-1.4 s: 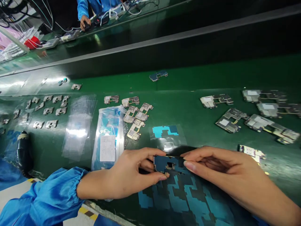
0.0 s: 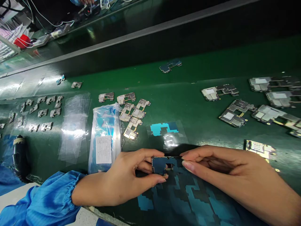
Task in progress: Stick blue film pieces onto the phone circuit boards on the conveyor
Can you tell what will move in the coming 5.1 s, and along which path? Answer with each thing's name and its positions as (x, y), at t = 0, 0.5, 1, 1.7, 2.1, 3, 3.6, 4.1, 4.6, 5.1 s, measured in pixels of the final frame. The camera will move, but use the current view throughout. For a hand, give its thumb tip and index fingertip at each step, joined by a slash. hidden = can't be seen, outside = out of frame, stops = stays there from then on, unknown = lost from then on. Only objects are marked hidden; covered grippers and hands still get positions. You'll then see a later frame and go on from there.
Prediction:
phone circuit board: (167, 165) (166, 165) (165, 165) (161, 164) (157, 164) (157, 164) (158, 164) (159, 166) (159, 166) (161, 165)
blue film piece: (165, 163) (164, 163) (164, 163) (160, 162) (156, 162) (155, 163) (157, 163) (157, 164) (157, 164) (160, 163)
left hand: (167, 184)/(164, 156) (166, 183)/(163, 157) (165, 183)/(164, 156) (162, 178)/(161, 155) (160, 179)/(163, 157) (162, 179)/(163, 158) (164, 176)/(158, 160) (164, 178)/(159, 162) (164, 179)/(161, 163) (167, 180)/(165, 160)
right hand: (182, 162)/(180, 165) (179, 162)/(178, 165) (181, 161)/(180, 165) (180, 161)/(179, 166) (183, 160)/(180, 168) (183, 161)/(181, 169) (189, 161)/(186, 171) (186, 162)/(185, 169) (186, 160)/(185, 168) (182, 160)/(184, 164)

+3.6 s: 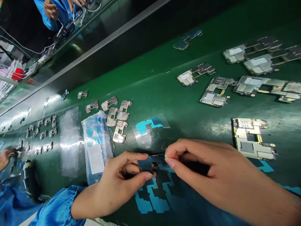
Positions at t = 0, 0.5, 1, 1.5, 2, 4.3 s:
phone circuit board: (153, 163) (154, 165) (154, 165) (156, 164) (155, 166) (87, 86)
blue film piece: (151, 162) (152, 163) (152, 163) (154, 162) (155, 163) (87, 86)
phone circuit board: (83, 94) (83, 94) (83, 94) (83, 94) (83, 94) (108, 87)
left hand: (153, 176)/(147, 160) (153, 178)/(147, 163) (153, 179)/(149, 163) (155, 180)/(150, 160) (150, 168)/(144, 165) (163, 184)/(167, 171)
right hand: (172, 156)/(170, 167) (172, 157)/(170, 165) (170, 156)/(169, 165) (168, 156)/(169, 160) (160, 175)/(158, 162) (106, 89)/(105, 83)

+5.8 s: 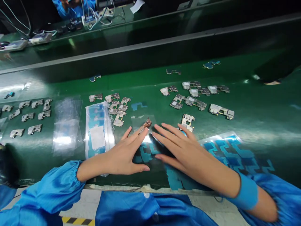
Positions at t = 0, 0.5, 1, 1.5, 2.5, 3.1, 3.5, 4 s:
phone circuit board: (146, 126) (120, 115) (114, 108) (124, 110) (128, 114) (129, 116) (136, 124) (131, 112)
blue film piece: (139, 106) (146, 120) (143, 122) (139, 136) (140, 138) (145, 120) (144, 122) (148, 110)
small clear plastic backing sheet: (140, 113) (147, 129) (145, 128) (141, 141) (140, 142) (141, 134) (137, 136) (137, 136)
left hand: (151, 170)/(149, 127) (143, 150)/(124, 119) (140, 144)/(116, 115) (131, 141)/(125, 115) (136, 142)/(132, 117) (135, 140)/(135, 118) (138, 136)/(141, 128) (125, 126)/(132, 116)
right hand: (157, 154)/(151, 138) (151, 127)/(151, 115) (146, 129)/(148, 124) (143, 142)/(142, 132) (146, 133)/(156, 134) (155, 125)/(158, 128) (156, 124)/(157, 126) (159, 114)/(160, 117)

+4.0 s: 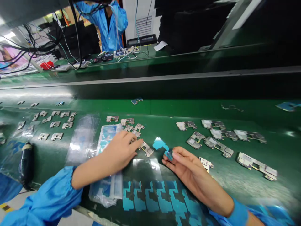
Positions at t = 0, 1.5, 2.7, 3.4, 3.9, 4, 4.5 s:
phone circuit board: (145, 148) (159, 170) (159, 169) stops
blue film piece: (162, 148) (157, 165) (157, 163) (158, 161) (159, 159) (159, 159) (163, 160)
left hand: (136, 153)/(145, 145) (158, 183)/(156, 161) (156, 182)/(154, 160) (154, 178)/(155, 160) (154, 177)/(155, 159) (154, 177)/(156, 158) (151, 176)/(157, 157)
right hand: (174, 152)/(174, 154) (167, 167)/(168, 168) (166, 165)/(166, 171) (166, 164)/(166, 171) (166, 167)/(165, 173) (167, 166)/(166, 173) (167, 165)/(167, 172)

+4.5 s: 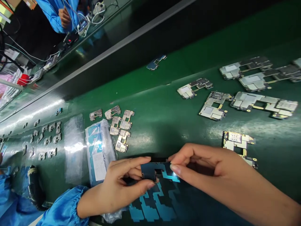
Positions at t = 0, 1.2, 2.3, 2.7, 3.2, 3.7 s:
phone circuit board: (159, 171) (158, 170) (154, 174) (148, 175) (124, 109) (143, 62)
blue film piece: (158, 169) (157, 168) (154, 174) (150, 173) (126, 107) (146, 62)
left hand: (152, 185)/(153, 158) (152, 184)/(154, 158) (158, 175)/(157, 167) (152, 172)/(146, 169) (127, 102)/(128, 101) (152, 65)/(147, 64)
right hand: (171, 165)/(173, 175) (172, 164)/(175, 176) (164, 173)/(164, 171) (158, 176)/(159, 172) (162, 163)/(160, 163) unknown

